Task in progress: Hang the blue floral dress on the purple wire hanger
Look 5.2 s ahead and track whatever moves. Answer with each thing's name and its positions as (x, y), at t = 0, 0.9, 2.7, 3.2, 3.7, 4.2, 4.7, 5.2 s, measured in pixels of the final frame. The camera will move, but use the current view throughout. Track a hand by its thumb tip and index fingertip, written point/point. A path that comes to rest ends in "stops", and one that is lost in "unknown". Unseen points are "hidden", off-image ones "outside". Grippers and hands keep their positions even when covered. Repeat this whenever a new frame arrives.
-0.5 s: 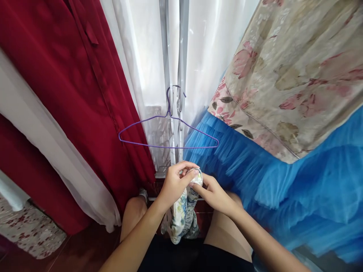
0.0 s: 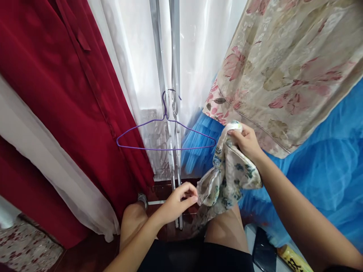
blue floral dress: (228, 175) (172, 181) (100, 243) (182, 175) (176, 174) (172, 174) (172, 174) (183, 163)
purple wire hanger: (166, 130) (166, 130) (116, 182) (197, 125) (189, 127) (181, 128) stops
left hand: (199, 197)/(197, 196) (148, 179)/(147, 182) (149, 144)/(160, 173) (149, 155)/(161, 159) unknown
right hand: (227, 133)/(230, 135) (183, 132)/(187, 131) (181, 166)/(180, 169) (237, 140)/(237, 150) (235, 149)/(239, 145) (178, 194)/(179, 204) (182, 195)/(188, 206) (196, 164)/(196, 174)

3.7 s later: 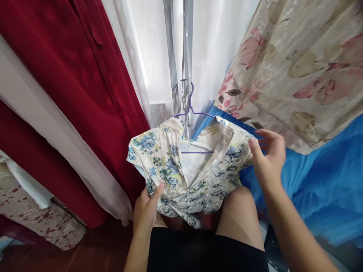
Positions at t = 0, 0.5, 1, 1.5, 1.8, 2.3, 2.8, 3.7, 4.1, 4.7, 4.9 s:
blue floral dress: (187, 168) (183, 168) (183, 168) (194, 157) (189, 159) (193, 158) (200, 156) (221, 200) (203, 194) (182, 171) (181, 166)
purple wire hanger: (202, 120) (193, 121) stops
right hand: (252, 143)/(256, 139) (188, 187)/(189, 197) (193, 188)/(198, 199) (208, 158)/(208, 168) (198, 122)/(198, 131) (196, 134)/(202, 141) (199, 157)/(204, 165) (224, 173)/(221, 175) (222, 161)/(218, 159) (208, 142)/(211, 147) (204, 144)/(209, 150)

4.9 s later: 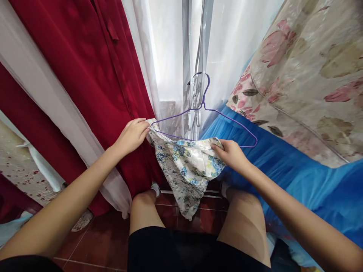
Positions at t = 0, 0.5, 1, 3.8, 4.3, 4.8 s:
blue floral dress: (186, 166) (183, 162) (181, 174) hidden hidden (179, 171)
purple wire hanger: (203, 121) (203, 121) (203, 121) hidden hidden (186, 122)
left hand: (149, 130)/(151, 129) (148, 127)/(148, 128) (163, 122)/(166, 121) unknown
right hand: (212, 145)/(217, 152) (210, 150)/(216, 158) (215, 152)/(215, 156) outside/(216, 237) (219, 248)/(204, 242) (204, 193)/(200, 195)

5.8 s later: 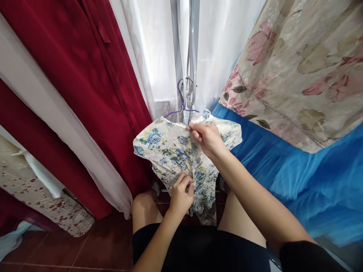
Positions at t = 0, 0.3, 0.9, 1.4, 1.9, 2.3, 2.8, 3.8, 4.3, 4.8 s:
blue floral dress: (187, 160) (187, 158) (180, 154) (187, 168) (198, 202) (236, 170) (195, 164) (192, 151) (147, 200) (188, 156)
purple wire hanger: (184, 113) (184, 113) (184, 113) (184, 113) (184, 113) (184, 113) (184, 113) (172, 100) (160, 147) (204, 106)
left hand: (191, 183)/(194, 187) (188, 177)/(190, 174) (168, 100)/(171, 103) (144, 154)/(145, 156) (209, 170)/(209, 167) (203, 183)/(197, 194) (159, 159)/(157, 164) (152, 109)/(144, 119) (189, 133)/(194, 150) (148, 146)/(169, 141)
right hand: (189, 122)/(193, 131) (187, 116)/(188, 124) (186, 138)/(193, 144) (189, 165)/(195, 170) (203, 181)/(205, 189) (244, 126)/(248, 127) (203, 120)/(207, 123) (230, 94)/(224, 110) (204, 152)/(198, 156) (248, 122)/(244, 129)

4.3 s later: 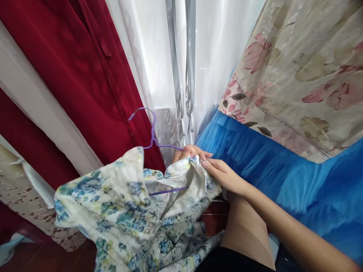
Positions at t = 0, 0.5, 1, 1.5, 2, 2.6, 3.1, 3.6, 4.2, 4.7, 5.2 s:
blue floral dress: (142, 215) (186, 166) (195, 172) (190, 173) (202, 165) (195, 162) (197, 164) (211, 174) (215, 228) (201, 190) (186, 172)
purple wire hanger: (156, 157) (201, 114) (196, 127) stops
left hand: (186, 143)/(192, 159) (145, 156)/(167, 150) (181, 195)/(178, 188) (180, 199)/(172, 185) (199, 199)/(198, 195) (204, 191)/(205, 188) (178, 124)/(180, 127) unknown
right hand: (203, 162)/(197, 166) (247, 131)/(244, 138) (263, 155)/(284, 146) (197, 186)/(197, 192) (202, 195)/(203, 204) (207, 126)/(203, 134) (199, 147)/(205, 154) (228, 174)/(231, 184) (205, 215)/(208, 222) (218, 158)/(220, 160) (204, 151)/(203, 151)

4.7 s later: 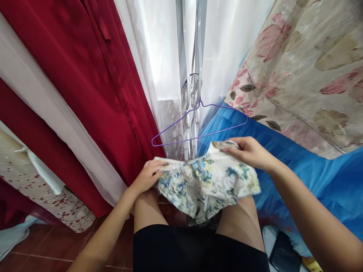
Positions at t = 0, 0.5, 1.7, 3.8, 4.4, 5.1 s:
blue floral dress: (204, 183) (189, 165) (199, 166) (174, 167) (176, 164) (189, 159)
purple wire hanger: (200, 119) (200, 119) (199, 114) (189, 119) stops
left hand: (165, 170)/(170, 170) (168, 128)/(166, 131) (147, 132)/(150, 133) (174, 194)/(170, 184) (174, 199)/(171, 190) (193, 189)/(189, 179)
right hand: (224, 151)/(225, 154) (209, 145)/(208, 145) (265, 132)/(251, 135) (194, 175)/(193, 183) (191, 178)/(191, 184) (197, 188)/(197, 197)

